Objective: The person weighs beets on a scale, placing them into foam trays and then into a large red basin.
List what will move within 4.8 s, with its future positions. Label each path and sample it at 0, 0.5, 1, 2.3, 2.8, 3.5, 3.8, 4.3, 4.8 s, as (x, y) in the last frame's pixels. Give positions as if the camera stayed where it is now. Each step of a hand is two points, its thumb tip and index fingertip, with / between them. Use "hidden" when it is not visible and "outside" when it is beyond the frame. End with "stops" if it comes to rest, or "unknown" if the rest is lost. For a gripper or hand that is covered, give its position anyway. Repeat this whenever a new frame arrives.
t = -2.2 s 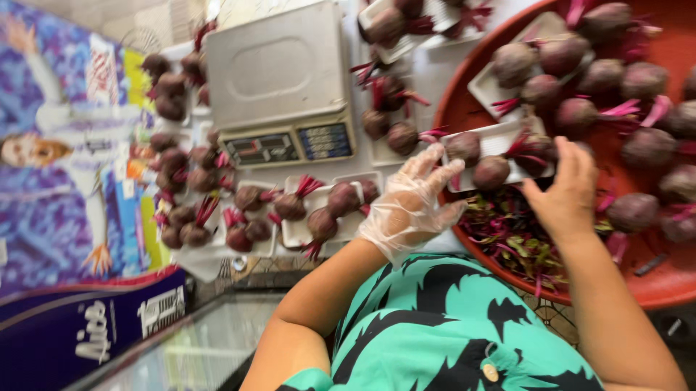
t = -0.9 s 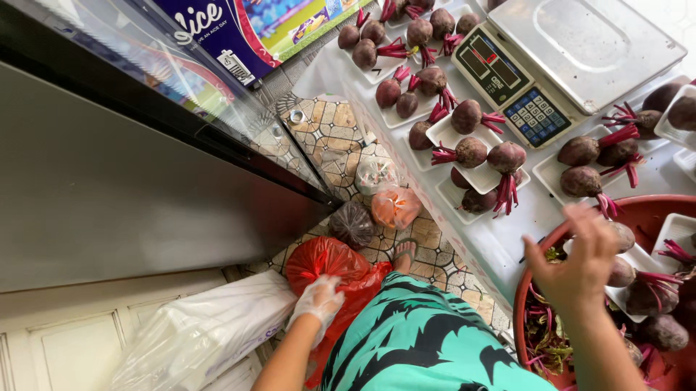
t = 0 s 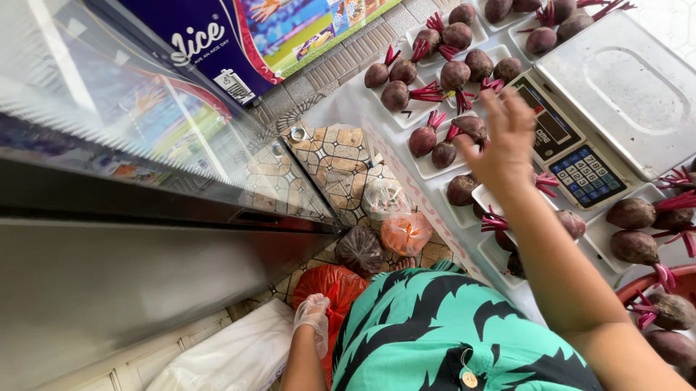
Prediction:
left hand: (329, 297)/(324, 295) (334, 300)/(327, 298) (342, 286)/(335, 282) (370, 267)/(362, 262) (365, 271)/(357, 269) (382, 285)/(374, 284) (371, 321)/(362, 314) (367, 369)/(359, 362) outside
right hand: (457, 139)/(482, 92) (393, 190)/(409, 153) (393, 219)/(399, 175) (616, 219)/(690, 210) (631, 196)/outside outside outside (564, 251)/(564, 275) (390, 335)/(414, 342)

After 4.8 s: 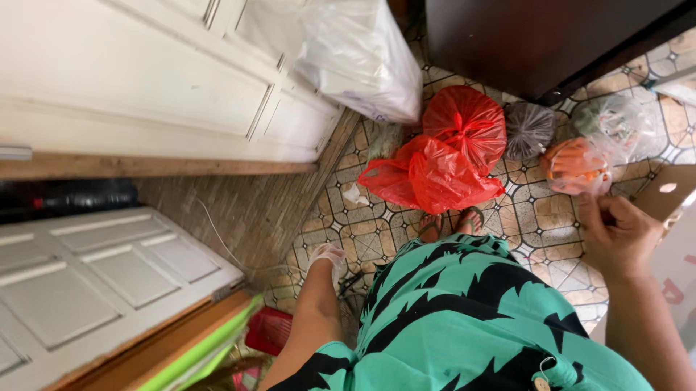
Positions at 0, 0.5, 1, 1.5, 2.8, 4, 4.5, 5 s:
white foam tray: hidden hidden hidden hidden outside (683, 373) outside outside
left hand: (341, 261)/(339, 258) (349, 162)/(345, 156) (316, 44)/(319, 43) (335, 22)/(349, 14) outside (671, 365)/outside outside outside
right hand: (585, 194)/(594, 221) (571, 193)/(582, 188) (467, 153)/(473, 149) (395, 190)/(402, 194) (362, 114)/(367, 106) (600, 371)/(598, 372) outside outside

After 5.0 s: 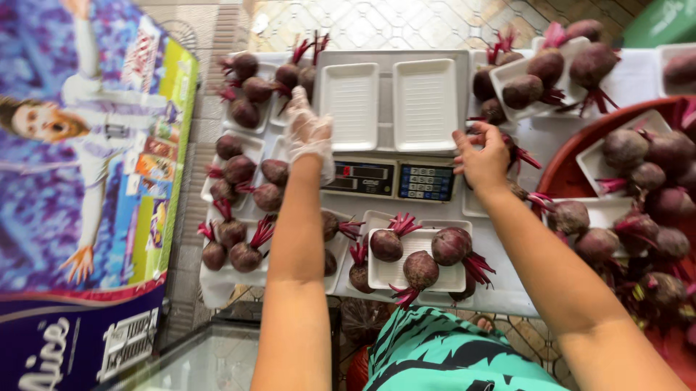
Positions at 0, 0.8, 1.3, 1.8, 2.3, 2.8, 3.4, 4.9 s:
round beet with pink stems: outside outside outside outside outside outside (693, 349) hidden
dark oval beet: outside outside outside outside outside outside outside (349, 100)
round purple beet: outside outside outside outside outside outside (655, 265) hidden
small rough beet: (660, 228) (660, 228) (660, 228) (660, 228) (660, 228) (660, 228) (660, 228) (607, 128)
left hand: (327, 114)/(299, 92) (499, 193)/(500, 149) (677, 314)/(676, 284) (678, 271)/(660, 260) (692, 301)/(677, 275) outside (695, 311)/(667, 276) (332, 115)/(367, 97)
right hand: (454, 131)/(472, 125) (655, 276)/(664, 272) outside (673, 253)/outside outside (691, 323)/outside (640, 273)/(655, 260) (616, 157)/(607, 154)

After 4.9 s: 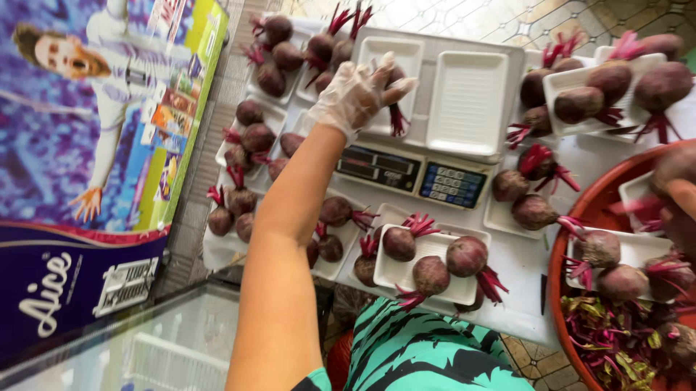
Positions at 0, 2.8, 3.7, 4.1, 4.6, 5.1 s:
dark oval beet: (391, 83) (402, 105) (503, 127) outside outside outside
small rough beet: (676, 172) (412, 44) stops
small reddish beet: outside outside outside outside outside (597, 199)
left hand: (370, 95)/(412, 83) (356, 116)/(345, 91) (480, 144)/(478, 88) outside outside (573, 216)/(602, 182)

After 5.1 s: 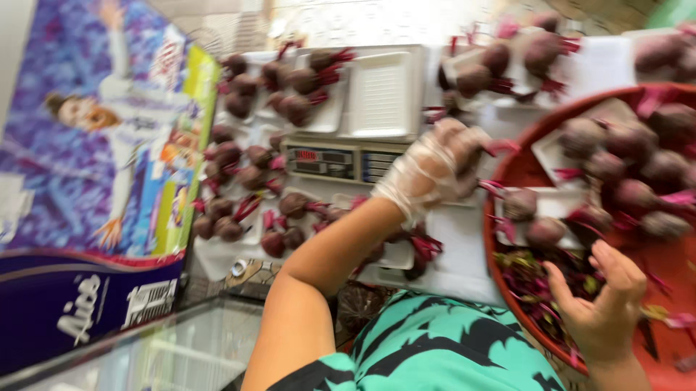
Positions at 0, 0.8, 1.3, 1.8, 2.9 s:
round purple beet: (303, 81) (303, 81) (303, 81) hidden (579, 252)
small reddish beet: (468, 152) (330, 109) stops
left hand: (468, 173)/(478, 139) (438, 267)/(446, 258) (416, 252)/(428, 237) (318, 69)/(302, 72) (617, 265)/(599, 238)
right hand: (549, 262)/(595, 248) (496, 257)/(514, 240) (483, 262)/(494, 240) (492, 277)/(503, 260) (534, 279)/(583, 243)

